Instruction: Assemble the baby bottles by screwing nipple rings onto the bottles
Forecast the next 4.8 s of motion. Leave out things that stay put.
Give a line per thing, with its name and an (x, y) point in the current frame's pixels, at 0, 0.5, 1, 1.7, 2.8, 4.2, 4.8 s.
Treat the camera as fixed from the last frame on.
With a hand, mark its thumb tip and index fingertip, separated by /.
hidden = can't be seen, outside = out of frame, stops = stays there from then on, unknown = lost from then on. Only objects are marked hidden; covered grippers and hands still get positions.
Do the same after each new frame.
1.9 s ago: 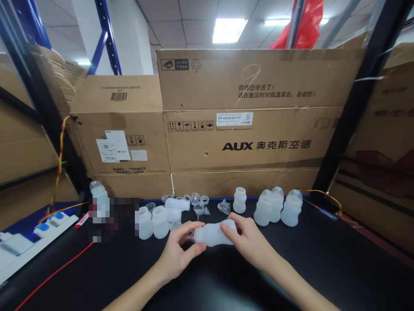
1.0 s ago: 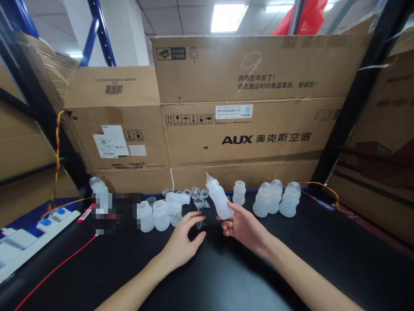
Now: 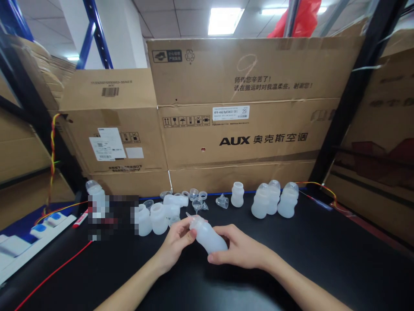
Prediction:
frosted baby bottle with nipple ring: (210, 238) (196, 246) (192, 243) (196, 241) (213, 230) (247, 207) (247, 206)
clear dome bottle cap: (223, 202) (223, 202) (223, 211) (209, 221) (224, 208) (251, 194) (249, 191)
left hand: (197, 229)/(205, 223) (196, 228)/(198, 223) (204, 233)/(200, 229) (212, 247)/(204, 234) (211, 250)/(210, 220) (196, 233)/(198, 235) (198, 236)/(202, 235)
right hand: (210, 264)/(215, 254) (216, 227)/(210, 217) (222, 217)/(220, 208) (212, 230)/(206, 220) (221, 211)/(221, 204) (249, 192)/(249, 185) (217, 211)/(211, 205)

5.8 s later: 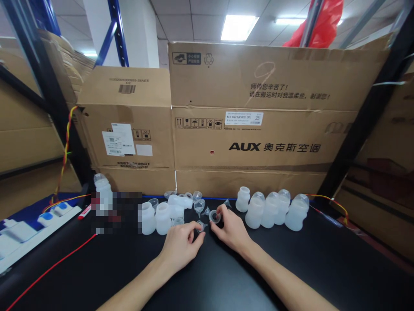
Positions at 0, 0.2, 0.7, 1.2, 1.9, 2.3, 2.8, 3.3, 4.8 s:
clear silicone nipple: (201, 227) (203, 226) (207, 233) (213, 230) (214, 228) (216, 235) (223, 244) (221, 236) (207, 246)
translucent screw ring: (215, 217) (212, 225) (210, 233) (214, 230) (215, 228) (214, 235) (217, 244) (216, 236) (207, 246)
left hand: (202, 233)/(202, 235) (203, 234)/(204, 234) (208, 240)/(210, 240) (213, 248)/(216, 234) (213, 254)/(218, 231) (213, 258)/(218, 241) (213, 268)/(224, 248) (215, 260)/(223, 236) (206, 249)/(212, 240)
right hand: (213, 222)/(216, 217) (211, 233)/(209, 220) (207, 243)/(208, 227) (210, 244)/(211, 223) (214, 243)/(210, 217) (212, 251)/(209, 227) (213, 266)/(208, 242) (209, 253)/(209, 228) (227, 206)/(226, 195)

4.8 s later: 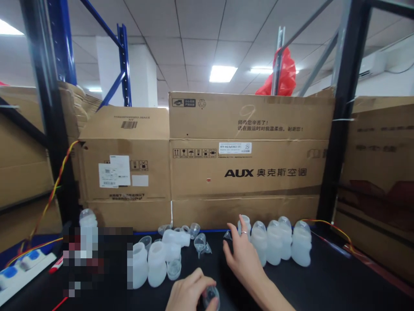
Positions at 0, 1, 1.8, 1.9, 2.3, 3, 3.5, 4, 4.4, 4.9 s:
frosted baby bottle: (244, 226) (226, 271) (228, 272) (225, 275) (219, 279) (223, 287) (219, 300) (225, 275) (221, 302) outside
clear silicone nipple: (211, 299) (214, 299) (192, 257) (191, 257) (200, 265) (200, 277) (190, 288) (204, 262) (195, 285) outside
translucent screw ring: (211, 299) (214, 300) (201, 260) (199, 260) (206, 269) (208, 279) (199, 289) (209, 266) (201, 291) outside
left hand: (210, 303)/(216, 289) (215, 303)/(222, 297) (196, 261)/(197, 250) (195, 261)/(196, 250) (206, 270)/(204, 258) (214, 285)/(216, 272) (212, 290)/(200, 241) (210, 280)/(207, 264) (220, 297)/(214, 285) outside
right hand: (229, 240)/(227, 226) (223, 259)/(215, 245) (221, 281)/(219, 249) (219, 281)/(216, 259) (219, 292)/(210, 257) (223, 304)/(210, 268) outside/(202, 293) (218, 287)/(214, 261) outside/(208, 304) outside

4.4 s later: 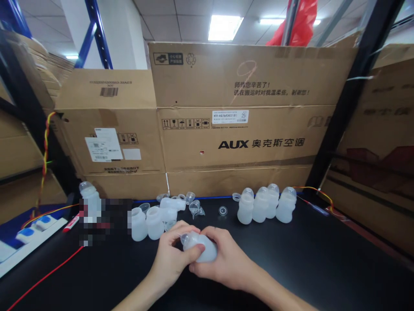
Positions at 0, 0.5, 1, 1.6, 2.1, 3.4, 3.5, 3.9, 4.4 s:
frosted baby bottle: (204, 249) (215, 283) (200, 255) (190, 238) (195, 244) (192, 240) (190, 238) (190, 236) (187, 241)
clear silicone nipple: (184, 238) (192, 257) (194, 224) (203, 223) (209, 232) (206, 228) (204, 224) (204, 222) (201, 218)
translucent screw ring: (190, 242) (197, 264) (196, 232) (198, 230) (204, 236) (201, 232) (199, 230) (199, 229) (196, 225)
clear dome bottle cap: (195, 206) (195, 206) (195, 206) (195, 206) (195, 206) (201, 198) (203, 197) (211, 204) (201, 216)
left hand: (205, 246)/(201, 238) (212, 291)/(211, 262) (204, 244)/(206, 238) (204, 240)/(202, 237) (204, 249)/(208, 238) (202, 244)/(203, 236) (201, 241)/(202, 235) (200, 240)/(201, 233) (201, 237)/(200, 227)
right hand: (194, 271)/(196, 251) outside/(196, 297) (200, 263)/(196, 258) (211, 224)/(205, 209) (196, 215)/(196, 206) (201, 202)/(204, 191) (205, 201)/(207, 191) (211, 208)/(212, 198) (200, 226)/(199, 215)

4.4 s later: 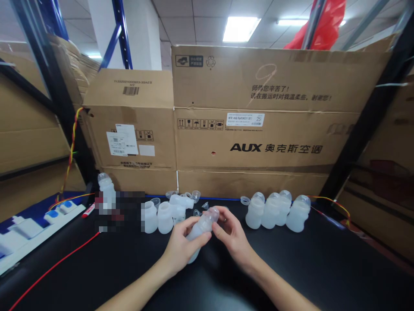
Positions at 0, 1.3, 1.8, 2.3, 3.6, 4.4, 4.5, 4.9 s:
frosted baby bottle: (197, 238) (196, 259) (195, 264) (202, 248) (287, 230) (283, 219) stops
translucent screw ring: (206, 223) (210, 236) (212, 245) (211, 241) (293, 220) (289, 212) stops
clear dome bottle cap: (212, 214) (215, 229) (220, 236) (219, 234) (295, 215) (291, 208) stops
translucent screw ring: (245, 200) (245, 200) (245, 200) (245, 200) (245, 200) (232, 216) (228, 219) (209, 234)
left hand: (211, 235)/(209, 225) (210, 245)/(214, 253) (216, 260)/(213, 264) (215, 255)/(216, 239) (235, 236)/(232, 206) (228, 220)/(231, 219) (219, 225)/(226, 225) (199, 239)/(207, 239)
right hand: (211, 224)/(210, 214) (214, 241)/(212, 228) (210, 234)/(227, 247) (210, 227)/(228, 245) (289, 213)/(287, 202) (282, 228)/(288, 217) (265, 237)/(260, 228) (221, 230)/(213, 214)

